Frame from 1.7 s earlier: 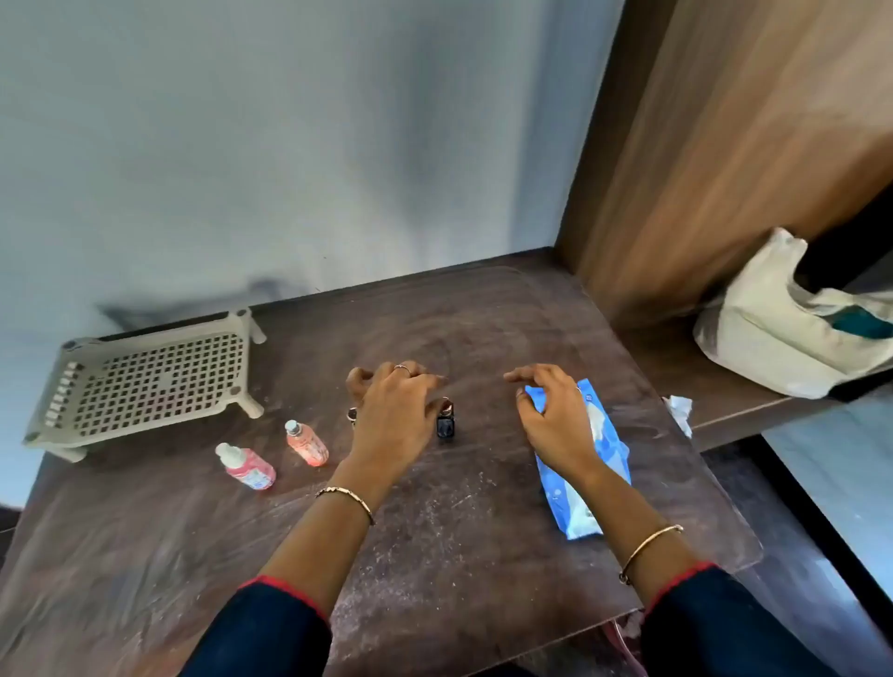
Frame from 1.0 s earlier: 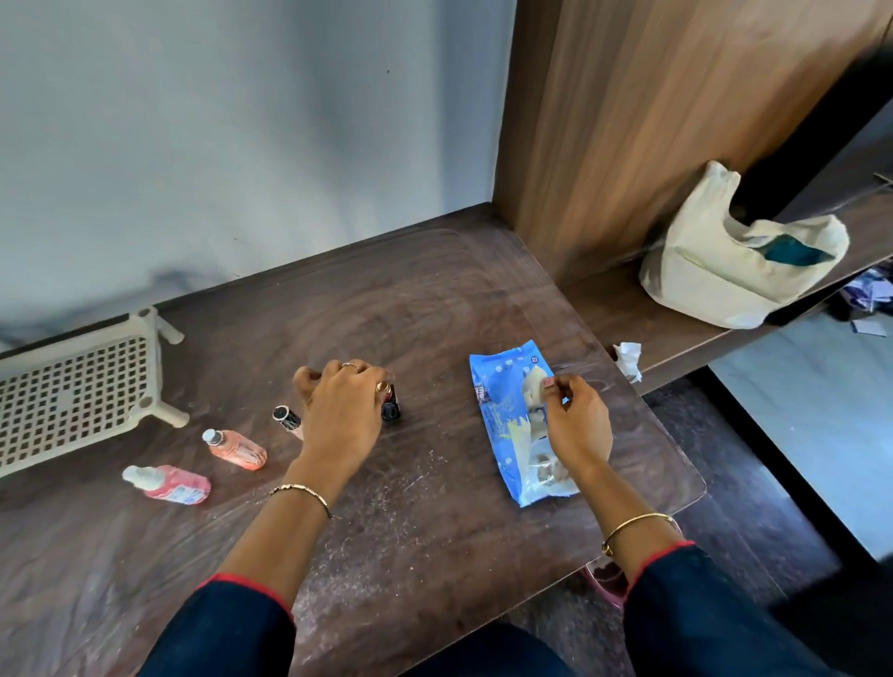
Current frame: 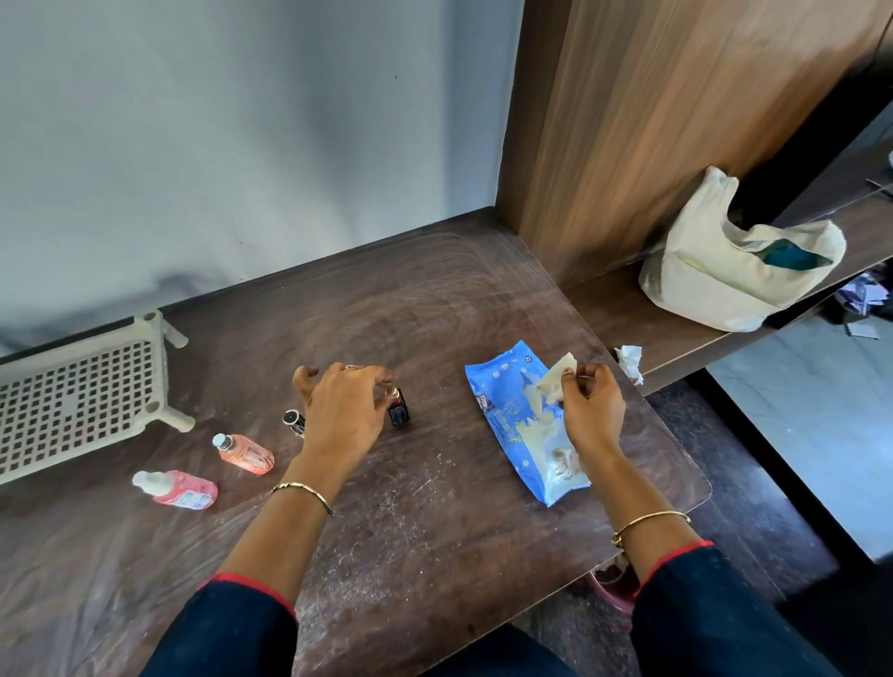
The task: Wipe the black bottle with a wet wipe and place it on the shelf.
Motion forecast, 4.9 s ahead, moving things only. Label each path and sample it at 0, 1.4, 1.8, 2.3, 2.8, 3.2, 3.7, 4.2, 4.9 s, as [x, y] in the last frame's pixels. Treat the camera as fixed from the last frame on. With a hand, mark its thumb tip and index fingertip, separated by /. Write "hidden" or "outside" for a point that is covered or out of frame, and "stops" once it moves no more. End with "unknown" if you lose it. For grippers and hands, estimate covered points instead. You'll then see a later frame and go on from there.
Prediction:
black perfume bottle with gold top: [398, 409] [360, 371] [336, 374] [333, 376] [319, 407] [293, 428] [319, 451] [310, 469] [343, 511]
white wet wipe: [557, 377] [371, 398] [333, 388] [340, 403] [329, 449] [312, 418] [331, 494] [322, 509] [325, 532]
left hand: [388, 394]/[389, 374] [329, 348]/[335, 345] [305, 352]/[312, 348] [298, 353]/[307, 346] [276, 380]/[287, 373] [240, 395]/[250, 391] [282, 437]/[293, 426] [282, 463]/[292, 444] [312, 504]/[323, 477]
right hand: [569, 370]/[571, 370] [396, 424]/[368, 405] [363, 412]/[335, 393] [364, 427]/[340, 408] [349, 469]/[331, 453] [341, 411]/[324, 398] [361, 493]/[336, 487] [348, 505]/[323, 510] [350, 533]/[331, 531]

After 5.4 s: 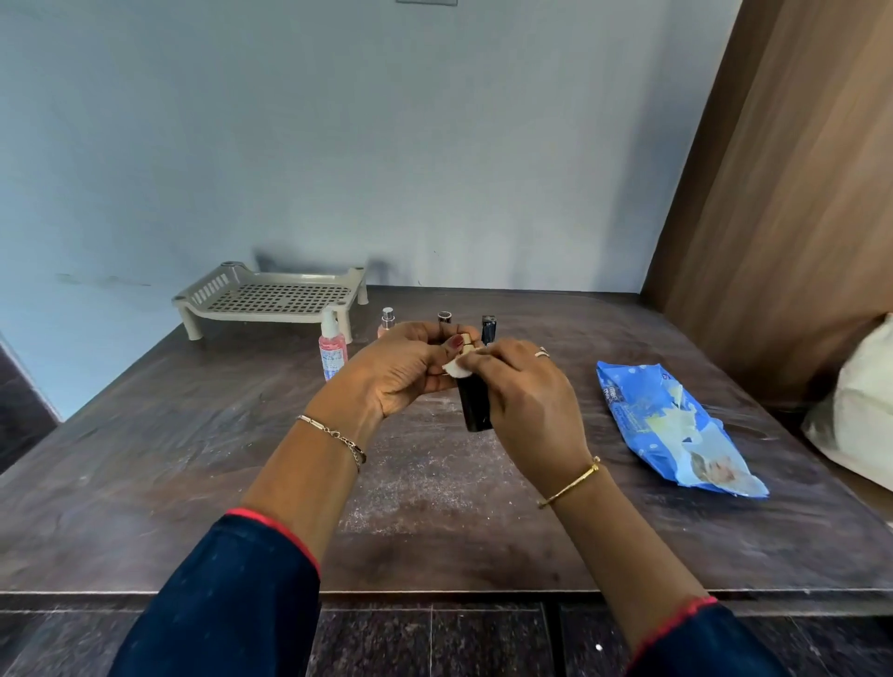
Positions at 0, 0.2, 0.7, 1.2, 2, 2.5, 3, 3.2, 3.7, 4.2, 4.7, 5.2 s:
black perfume bottle with gold top: [473, 394] [456, 375] [446, 378] [432, 367] [426, 365] [409, 360] [407, 362] [407, 361] [415, 379] [419, 363] [408, 364] [402, 358]
white wet wipe: [459, 364] [455, 402] [474, 342] [433, 401] [426, 384] [416, 400] [414, 394] [408, 394] [429, 349] [422, 386] [416, 397] [411, 378]
left hand: [467, 350]/[477, 340] [448, 348]/[462, 337] [438, 338]/[456, 330] [429, 329]/[445, 319] [418, 320]/[433, 306] [408, 303]/[428, 294] [388, 301]/[427, 302] [394, 302]/[435, 300] [397, 313]/[443, 303] [415, 308]/[433, 320] [403, 307]/[411, 323] [395, 302]/[413, 305]
right hand: [483, 381]/[471, 358] [484, 417]/[464, 398] [484, 344]/[478, 325] [458, 417]/[436, 399] [451, 399]/[435, 380] [443, 411]/[424, 395] [438, 406]/[421, 385] [435, 406]/[417, 386] [452, 350]/[419, 331] [450, 388]/[427, 378] [444, 402]/[417, 391] [438, 385]/[413, 372]

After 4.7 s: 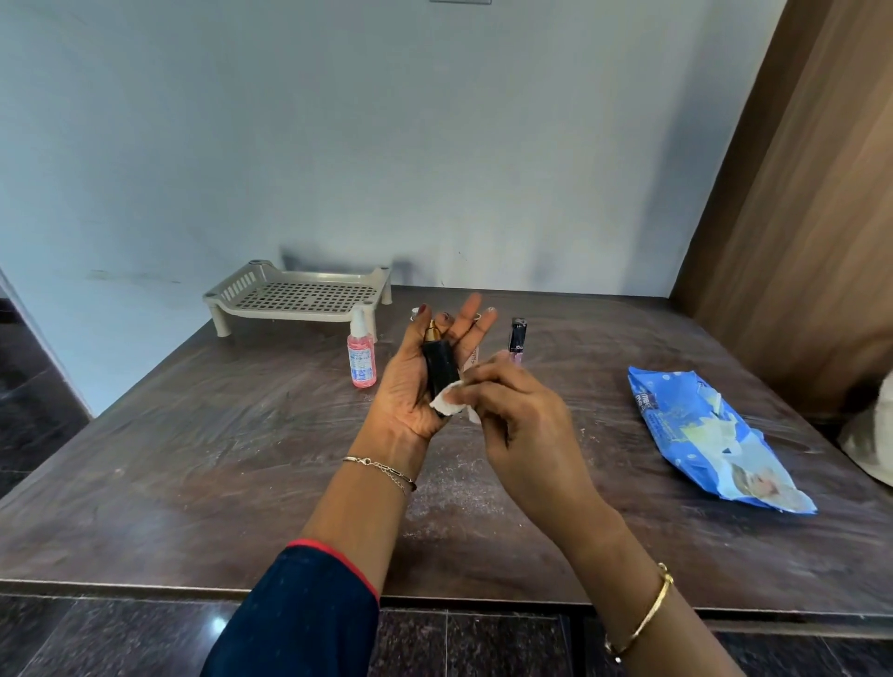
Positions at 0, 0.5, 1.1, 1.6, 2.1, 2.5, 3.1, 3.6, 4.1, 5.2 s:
black perfume bottle with gold top: [441, 366] [435, 360] [442, 368] [431, 364] [452, 377] [437, 371] [439, 374] [488, 354] [475, 366] [466, 387]
white wet wipe: [451, 399] [445, 380] [482, 388] [455, 369] [491, 344] [461, 382] [446, 378] [518, 380] [506, 402] [520, 358]
left hand: [436, 308]/[446, 324] [428, 302]/[447, 306] [434, 342]/[439, 328] [442, 354]/[473, 332] [424, 345]/[443, 335] [415, 328]/[432, 337] [408, 325]/[433, 339] [488, 377]/[499, 351] [465, 365]/[492, 358] [459, 385]/[490, 377]
right hand: [479, 406]/[452, 394] [473, 388]/[448, 374] [501, 402]/[487, 377] [476, 382]/[463, 365] [511, 359]/[497, 331] [473, 417]/[455, 392] [463, 414]/[452, 373] [494, 392]/[514, 359] [487, 413]/[503, 393] [540, 380]/[528, 350]

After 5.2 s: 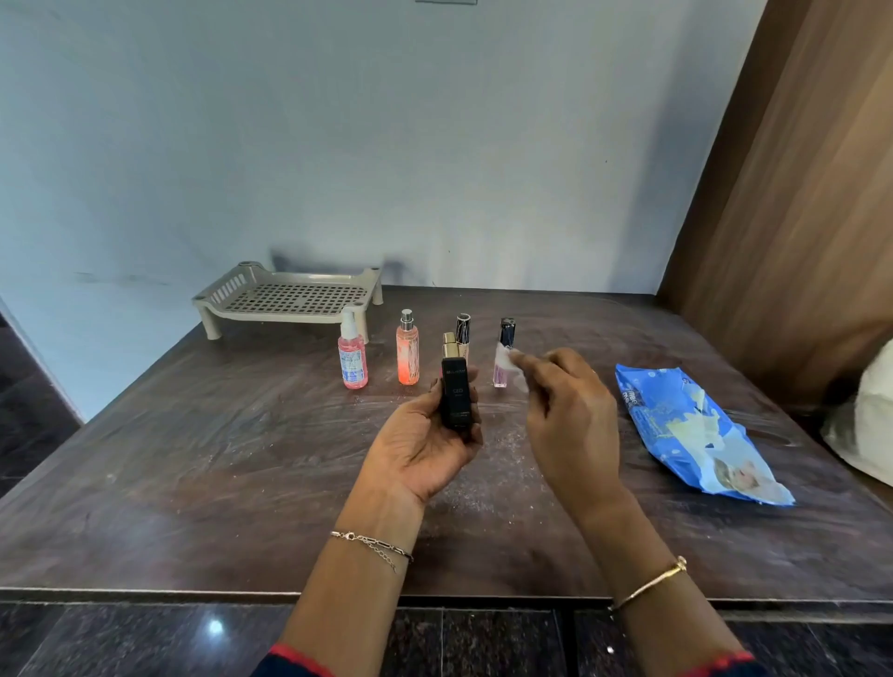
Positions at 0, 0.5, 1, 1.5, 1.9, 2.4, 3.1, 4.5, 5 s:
black perfume bottle with gold top: [455, 388] [475, 372] [473, 374] [474, 369] [465, 373] [456, 375] [458, 370] [454, 382] [446, 396]
white wet wipe: [507, 359] [471, 392] [470, 407] [475, 390] [493, 364] [453, 408] [460, 403] [452, 401] [454, 407]
left hand: [448, 386]/[478, 377] [466, 380]/[481, 369] [464, 387]/[484, 375] [469, 388]/[477, 357] [460, 369]/[480, 357] [455, 381]/[490, 372] [445, 352]/[501, 360] [452, 376]/[488, 363] [437, 370]/[475, 364]
right hand: [527, 380]/[515, 351] [485, 420]/[470, 391] [482, 437]/[467, 406] [486, 425]/[474, 395] [513, 385]/[498, 358] [465, 432]/[455, 406] [487, 433]/[462, 402] [474, 440]/[452, 403] [477, 457]/[459, 413]

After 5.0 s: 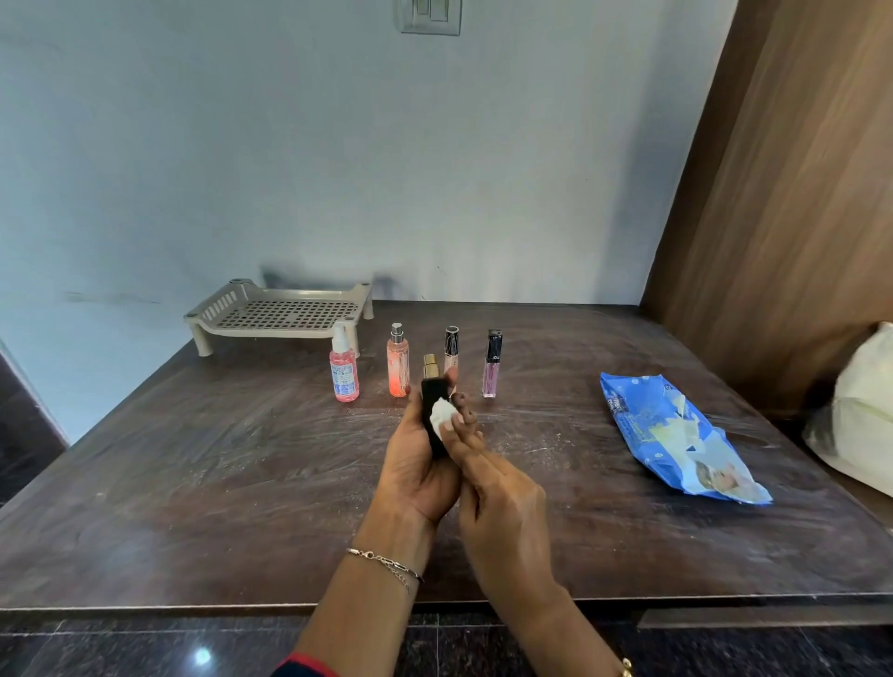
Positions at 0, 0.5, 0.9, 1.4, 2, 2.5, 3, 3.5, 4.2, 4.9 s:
black perfume bottle with gold top: [435, 405] [429, 418] [412, 407] [433, 424] [449, 404] [429, 401] [427, 417] [444, 405] [429, 411] [456, 438]
white wet wipe: [442, 415] [496, 398] [421, 429] [420, 395] [477, 388] [447, 425] [425, 397] [465, 434] [490, 382] [446, 403]
left hand: [427, 380]/[463, 373] [432, 396]/[449, 405] [426, 396]/[438, 408] [420, 388]/[447, 419] [424, 361]/[460, 392] [433, 380]/[451, 383] [419, 381]/[441, 383] [443, 376]/[444, 352] [407, 375]/[434, 383] [414, 387]/[473, 397]
right hand: [465, 463]/[447, 421] [509, 410]/[501, 389] [438, 468]/[416, 438] [448, 397]/[433, 391] [455, 376]/[460, 378] [458, 453]/[438, 422] [448, 425]/[425, 399] [469, 435]/[473, 417] [487, 393]/[485, 362] [463, 434]/[451, 405]

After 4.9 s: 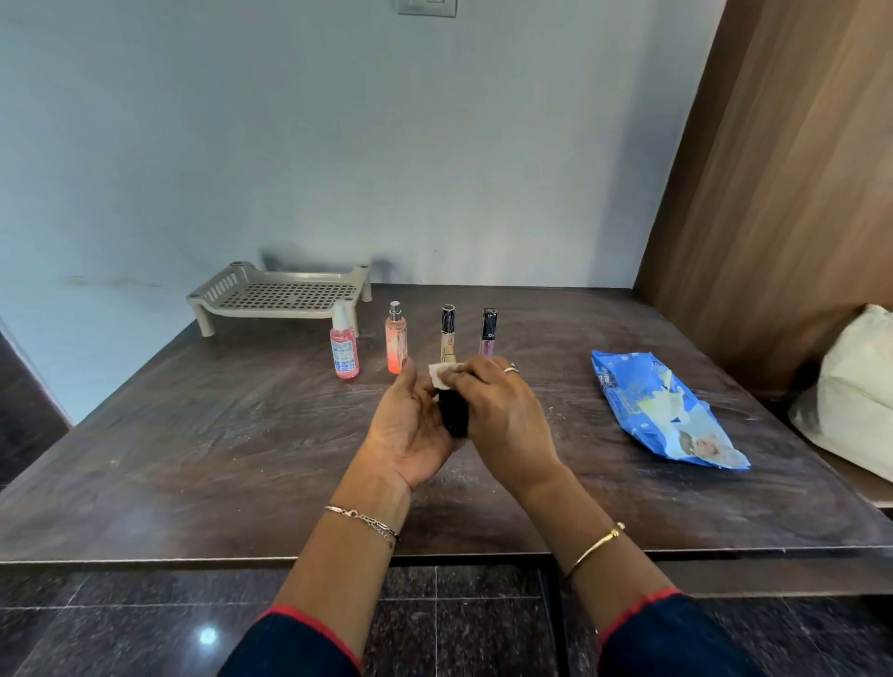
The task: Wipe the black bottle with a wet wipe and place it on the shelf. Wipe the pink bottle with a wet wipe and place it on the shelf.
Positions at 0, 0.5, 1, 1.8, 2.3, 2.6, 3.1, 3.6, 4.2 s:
black perfume bottle with gold top: [452, 408] [456, 389] [493, 390] [490, 392] [426, 334] [334, 264] [321, 263] [326, 288] [329, 287]
white wet wipe: [442, 374] [475, 417] [614, 382] [587, 436] stops
left hand: [411, 360]/[469, 369] [442, 365]/[462, 373] [500, 375]/[504, 376] [495, 374]/[500, 372] [435, 322]/[437, 316] [341, 247]/[339, 241] [324, 258]/[323, 248] [326, 284]/[324, 276] [355, 233]/[344, 215]
right hand: [458, 403]/[447, 376] [497, 431]/[481, 423] [626, 378]/[636, 388] [601, 407]/[602, 408] [423, 288]/[421, 291] [332, 219]/[339, 228] [326, 227]/[318, 222] [345, 245]/[322, 253] [385, 224]/[359, 224]

